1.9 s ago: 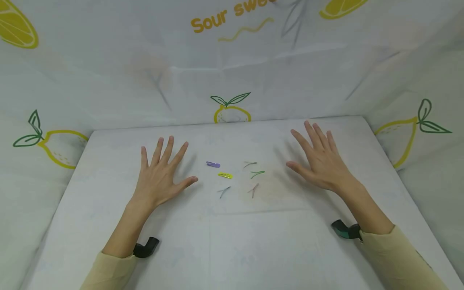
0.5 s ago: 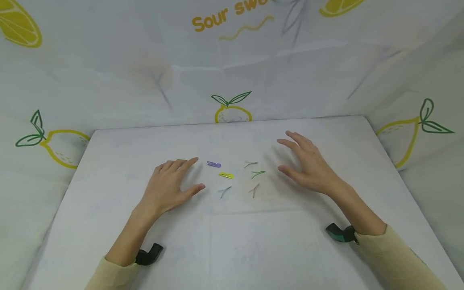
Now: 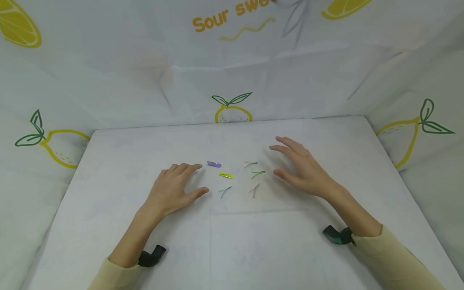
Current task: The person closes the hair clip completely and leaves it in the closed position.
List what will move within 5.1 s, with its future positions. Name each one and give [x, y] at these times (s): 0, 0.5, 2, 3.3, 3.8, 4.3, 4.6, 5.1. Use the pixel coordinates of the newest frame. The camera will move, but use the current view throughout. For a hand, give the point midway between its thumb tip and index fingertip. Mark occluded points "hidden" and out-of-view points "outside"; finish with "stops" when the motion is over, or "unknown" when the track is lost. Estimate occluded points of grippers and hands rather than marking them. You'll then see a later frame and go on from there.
left hand: [209, 179] [214, 189] [223, 199] [225, 197] stops
right hand: [279, 160] [270, 166] [242, 186] [238, 192] stops

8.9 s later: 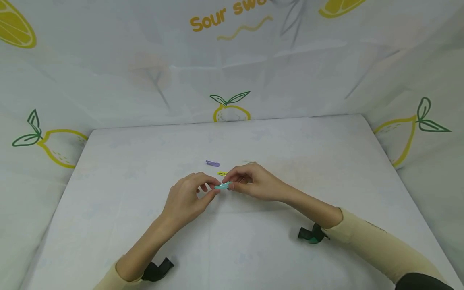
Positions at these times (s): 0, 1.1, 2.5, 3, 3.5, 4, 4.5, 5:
turquoise snap hair clip: [223, 186] [226, 187] [228, 191] stops
right hand: [232, 187] [235, 189] [239, 194] [239, 193] [241, 194] [241, 195] [241, 194] [238, 191]

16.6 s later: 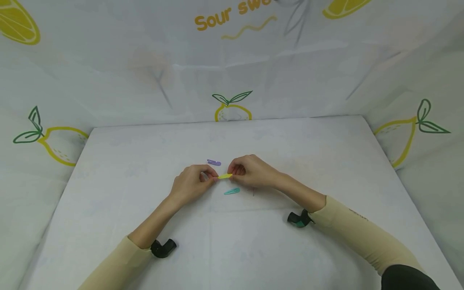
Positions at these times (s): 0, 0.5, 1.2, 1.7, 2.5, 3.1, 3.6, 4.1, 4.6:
right hand: [236, 178] [237, 178] [238, 179] [240, 181] [241, 182] [241, 181] [238, 179] [235, 175] [231, 170]

